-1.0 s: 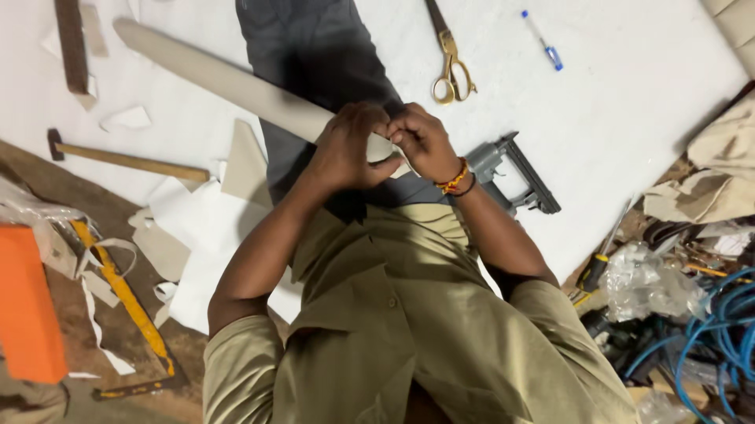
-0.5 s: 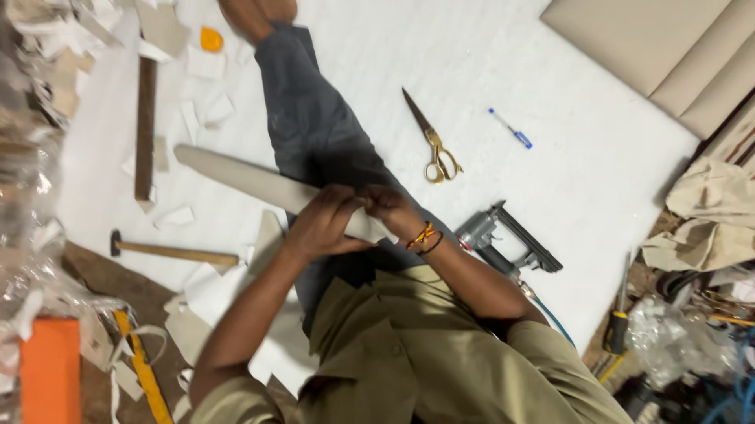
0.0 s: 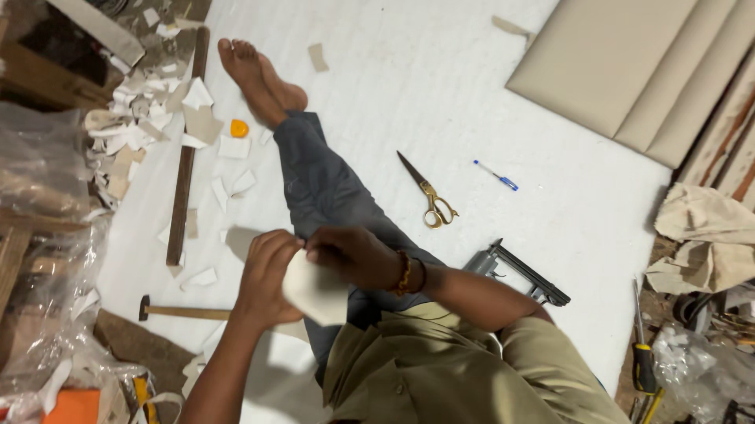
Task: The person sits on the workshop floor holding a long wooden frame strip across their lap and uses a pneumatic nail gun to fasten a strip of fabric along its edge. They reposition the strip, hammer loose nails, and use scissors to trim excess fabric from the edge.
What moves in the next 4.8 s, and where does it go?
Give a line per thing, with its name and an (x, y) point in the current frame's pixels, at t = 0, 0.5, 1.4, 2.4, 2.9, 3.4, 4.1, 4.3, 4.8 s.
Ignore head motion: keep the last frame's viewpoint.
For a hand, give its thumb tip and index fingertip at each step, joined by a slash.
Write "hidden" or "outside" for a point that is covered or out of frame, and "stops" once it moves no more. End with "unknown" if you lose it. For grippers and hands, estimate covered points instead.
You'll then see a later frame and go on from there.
beige fabric-covered wooden strip: (309, 283) (240, 347) (268, 263) (237, 279) (234, 261) (227, 250) (205, 256) (226, 259) (244, 266)
left hand: (317, 294)/(299, 242) (258, 293)/(235, 240) (277, 259)/(267, 196) (262, 276)/(226, 223) (241, 245)/(200, 214) (234, 246)/(210, 210) (219, 252)/(166, 218) (233, 256)/(186, 201) (238, 296)/(215, 213)
right hand: (317, 257)/(319, 255) (271, 282)/(262, 289) (268, 216)/(269, 222) (265, 233)/(242, 236) (200, 225)/(185, 216) (191, 217)/(182, 204) (203, 211)/(177, 211) (253, 210)/(232, 220) (264, 227)/(251, 228)

